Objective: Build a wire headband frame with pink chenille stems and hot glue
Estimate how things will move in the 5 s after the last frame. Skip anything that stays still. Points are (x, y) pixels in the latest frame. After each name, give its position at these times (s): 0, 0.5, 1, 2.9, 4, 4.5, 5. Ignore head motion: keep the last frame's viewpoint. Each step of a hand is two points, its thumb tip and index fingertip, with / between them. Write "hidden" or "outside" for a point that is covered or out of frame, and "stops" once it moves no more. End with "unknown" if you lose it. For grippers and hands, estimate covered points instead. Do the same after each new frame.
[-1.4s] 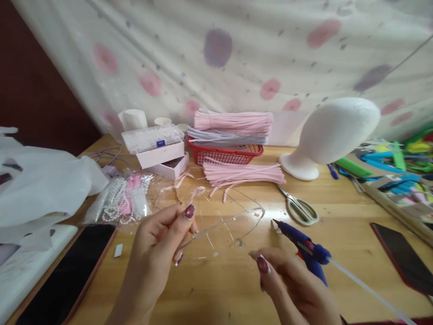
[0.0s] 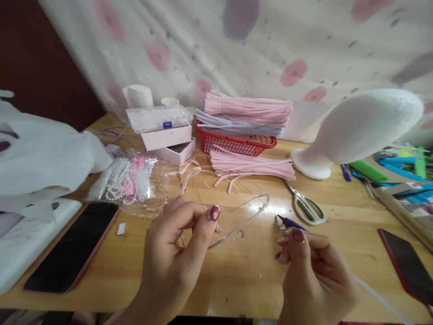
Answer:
wire headband frame: (222, 206) (217, 204) (221, 204) (237, 233) (209, 204) (195, 196) (191, 195)
left hand: (210, 208)/(209, 240) (209, 212)/(208, 243) (215, 215)/(213, 247) unknown
right hand: (288, 226)/(288, 236) (277, 233)/(269, 233) (334, 262)/(275, 278) (296, 209)/(296, 213) (323, 248)/(288, 264) (284, 211)/(273, 235) (253, 218)/(265, 205)

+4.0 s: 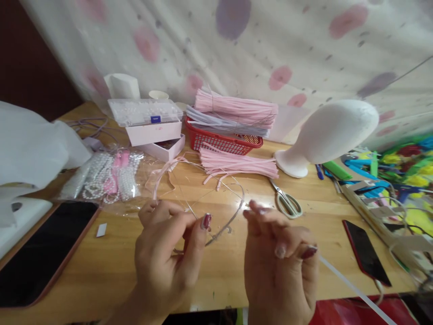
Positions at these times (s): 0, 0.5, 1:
wire headband frame: (200, 200) (185, 192) (181, 192)
left hand: (203, 218)/(202, 240) (164, 199)/(172, 223) (158, 201)/(168, 225)
right hand: (303, 237)/(273, 253) (269, 206)/(259, 229) (241, 213)/(252, 201)

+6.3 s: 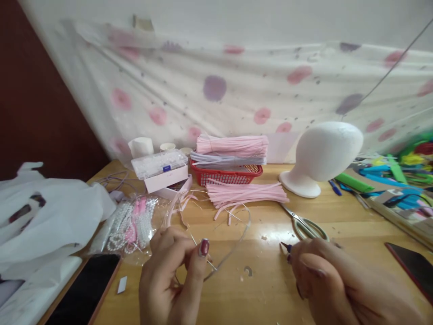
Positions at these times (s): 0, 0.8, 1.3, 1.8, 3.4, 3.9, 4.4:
wire headband frame: (208, 230) (248, 263) (264, 300) hidden outside outside outside
left hand: (196, 243)/(196, 276) (238, 294)/outside outside unknown
right hand: (297, 243)/(299, 286) (357, 268)/(357, 240) (384, 302)/(373, 272) outside (203, 270)/(197, 251) (217, 265)/(214, 278) (217, 257)/(212, 272)

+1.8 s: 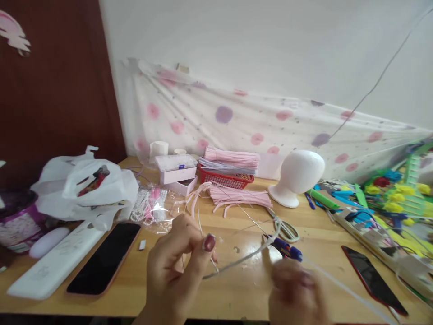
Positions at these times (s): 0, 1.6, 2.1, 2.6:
wire headband frame: (230, 230) (250, 250) (251, 240) (252, 241)
right hand: (266, 256)/(257, 261) (211, 226)/(209, 213) (222, 219)/(220, 226) (221, 217)/(217, 226)

